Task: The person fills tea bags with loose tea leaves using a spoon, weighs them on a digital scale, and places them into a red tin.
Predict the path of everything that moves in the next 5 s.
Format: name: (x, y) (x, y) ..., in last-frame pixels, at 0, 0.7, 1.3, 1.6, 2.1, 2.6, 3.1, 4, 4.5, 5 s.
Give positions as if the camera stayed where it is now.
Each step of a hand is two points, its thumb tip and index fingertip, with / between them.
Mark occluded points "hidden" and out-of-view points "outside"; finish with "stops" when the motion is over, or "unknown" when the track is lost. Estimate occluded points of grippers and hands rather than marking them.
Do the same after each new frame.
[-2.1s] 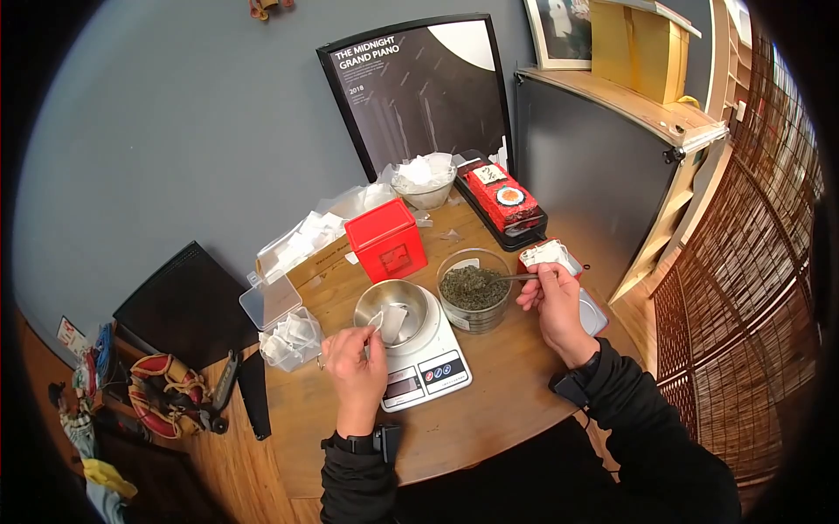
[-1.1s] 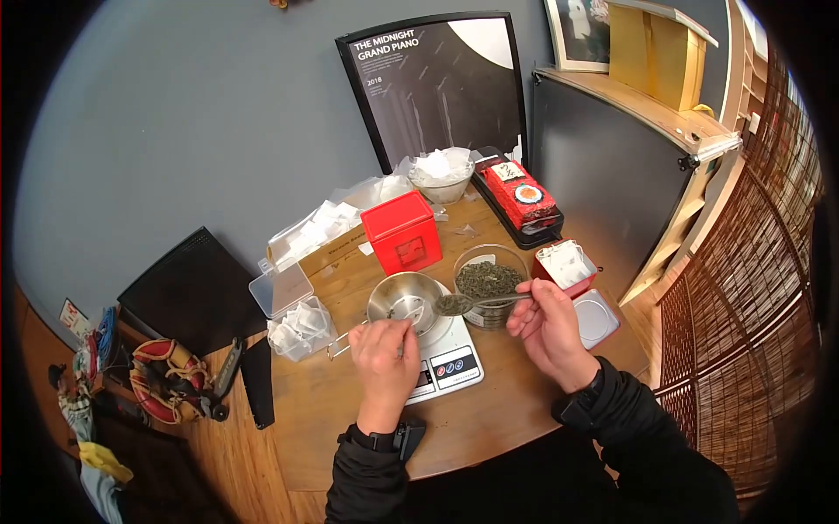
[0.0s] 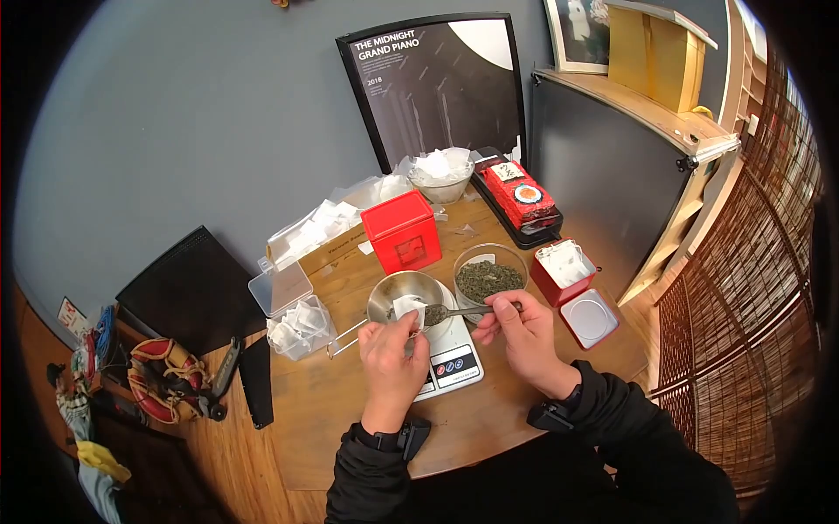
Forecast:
metal spoon: (469, 310) (456, 310) (443, 319) (439, 319) (438, 313) (433, 313) (427, 313) (419, 315) (415, 312) (411, 319)
left hand: (416, 333)/(415, 316) (410, 330)/(409, 311) (407, 331)/(401, 308) (404, 330)/(394, 306) stops
right hand: (499, 300)/(486, 302) (486, 303)/(471, 303) (463, 328)/(454, 317) (454, 331)/(450, 319) (453, 319)/(448, 309) (449, 317)/(445, 307) (441, 323)/(439, 312) (432, 325)/(430, 312) (426, 321)/(424, 312) (426, 329)/(424, 320)

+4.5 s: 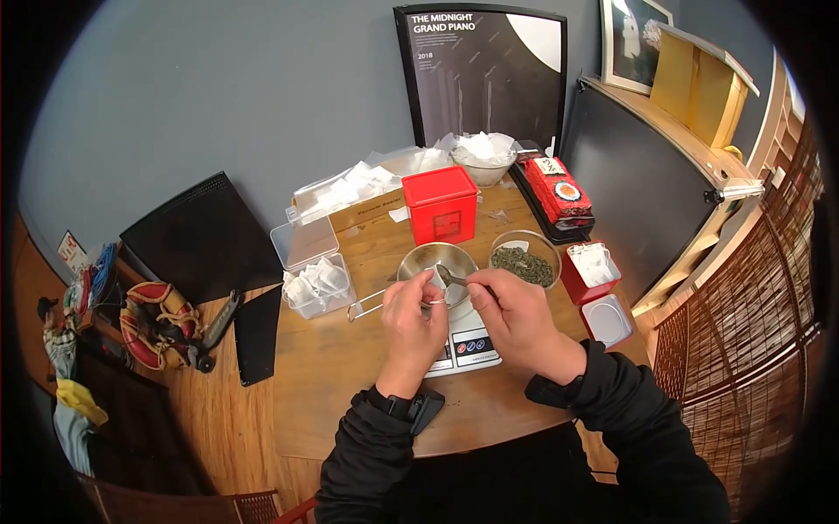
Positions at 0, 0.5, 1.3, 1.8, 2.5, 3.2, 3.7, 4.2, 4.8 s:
metal spoon: (461, 282) (457, 288) (492, 297) (474, 271) (552, 267) (549, 273) (551, 275) (558, 271) (525, 289)
right hand: (472, 292)/(471, 282) (471, 300)/(469, 291) (495, 300)/(488, 290) (489, 286)/(484, 271) (575, 268)/(566, 271) (572, 266)/(558, 271) (582, 266)/(565, 272) (593, 265)/(576, 268) (577, 278)/(558, 284)

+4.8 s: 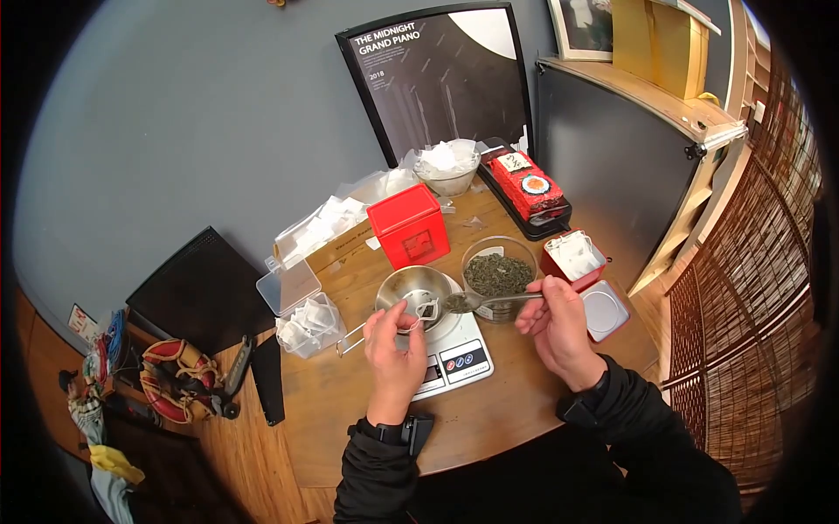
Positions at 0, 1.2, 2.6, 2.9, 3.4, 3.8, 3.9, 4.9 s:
metal spoon: (498, 299) (436, 304) (453, 300) (496, 283) (530, 271) stops
white tea bag: (425, 308) (415, 310) (408, 307) (413, 307) (404, 310) (410, 310) stops
left hand: (415, 325)/(404, 303) (414, 326)/(407, 305) (409, 325)/(396, 303) (405, 323)/(391, 302) (392, 319)/(377, 300) (399, 322)/(383, 301) stops
right hand: (551, 278)/(533, 287) (437, 302)/(443, 299) (485, 285)/(477, 286) (512, 266)/(501, 268) (553, 259)/(545, 262) (552, 270)/(542, 275) (559, 262)/(548, 271) (569, 256)/(554, 265)

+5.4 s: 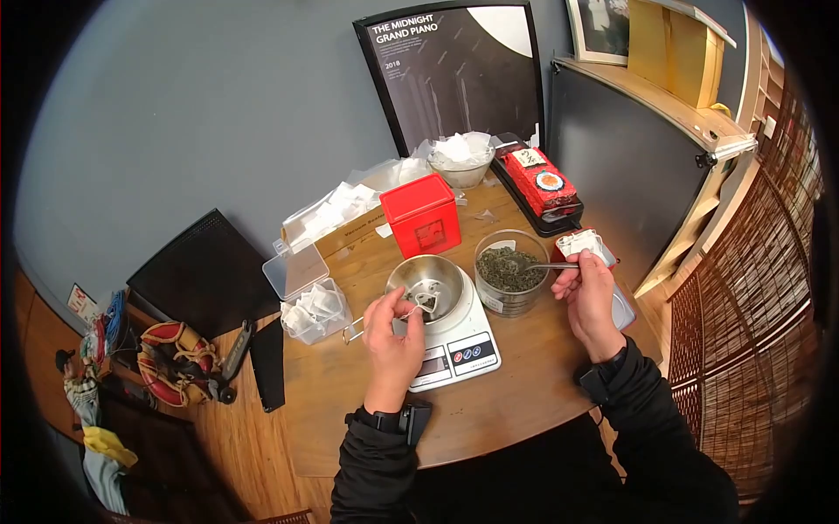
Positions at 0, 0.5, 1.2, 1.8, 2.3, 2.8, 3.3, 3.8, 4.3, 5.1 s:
metal spoon: (523, 282) (495, 297) (459, 290) (446, 288) (500, 250) (527, 260) stops
white tea bag: (425, 303) (430, 299) (425, 296) (415, 299) (410, 291) (401, 292) (405, 297) (408, 299) (404, 301) (297, 306)
left hand: (414, 313)/(402, 292) (421, 314)/(410, 292) (421, 314)/(415, 293) (418, 313)/(407, 290) (407, 301)/(388, 281) (396, 301)/(378, 283) (389, 302)/(372, 282) (392, 312)/(391, 298) (393, 304)/(390, 302) (272, 300)/(271, 300)

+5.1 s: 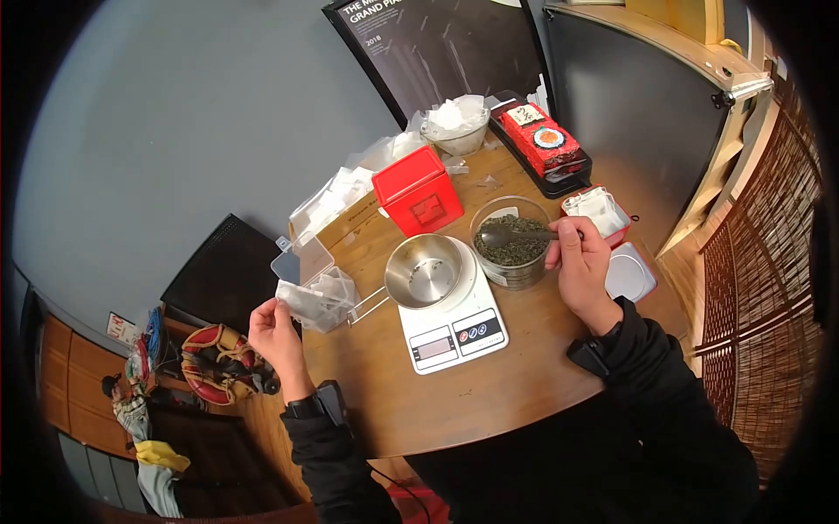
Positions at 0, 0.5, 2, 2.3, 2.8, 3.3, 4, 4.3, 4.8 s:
white tea bag: hidden hidden hidden hidden (604, 209) (555, 253) (426, 298) (430, 297) (434, 298)
left hand: (279, 300)/(278, 300) (301, 302)/(293, 293) (373, 288)/(367, 286) (372, 288)/(367, 287) (375, 277)/(372, 275) (401, 288)/(388, 277) (422, 292)/(418, 279) stops

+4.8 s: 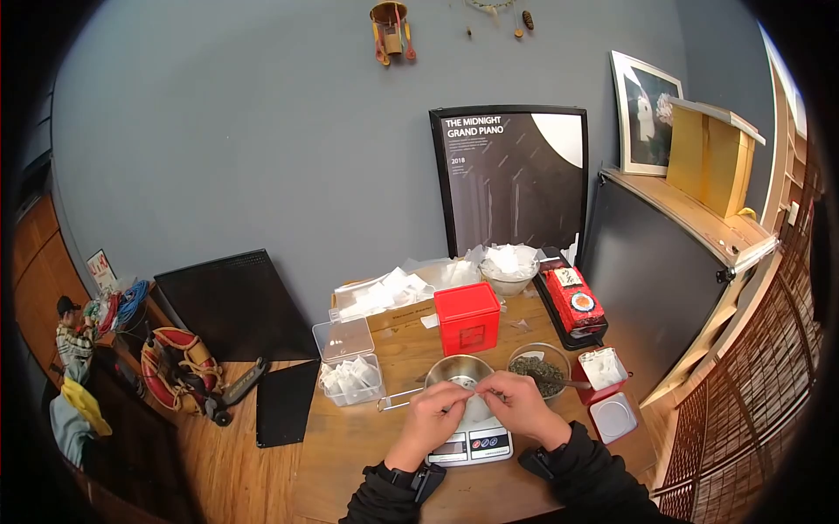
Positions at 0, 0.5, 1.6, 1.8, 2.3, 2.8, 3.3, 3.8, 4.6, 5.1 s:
left hand: (462, 398)/(471, 391) (462, 403)/(469, 395) (472, 408)/(471, 398) (472, 409)/(467, 401) (468, 411)/(464, 404) (463, 407)/(463, 402) (464, 409)/(462, 397) (493, 403)/(490, 401) (452, 402)/(460, 397) (461, 408)/(467, 402)
right hand: (484, 394)/(480, 389) (489, 398)/(486, 395) (494, 400)/(494, 394) (491, 403)/(490, 392) (487, 407)/(484, 391) (485, 410)/(484, 395) (487, 408)/(487, 405) (496, 414)/(496, 406) (486, 401)/(484, 379) (484, 401)/(479, 389)

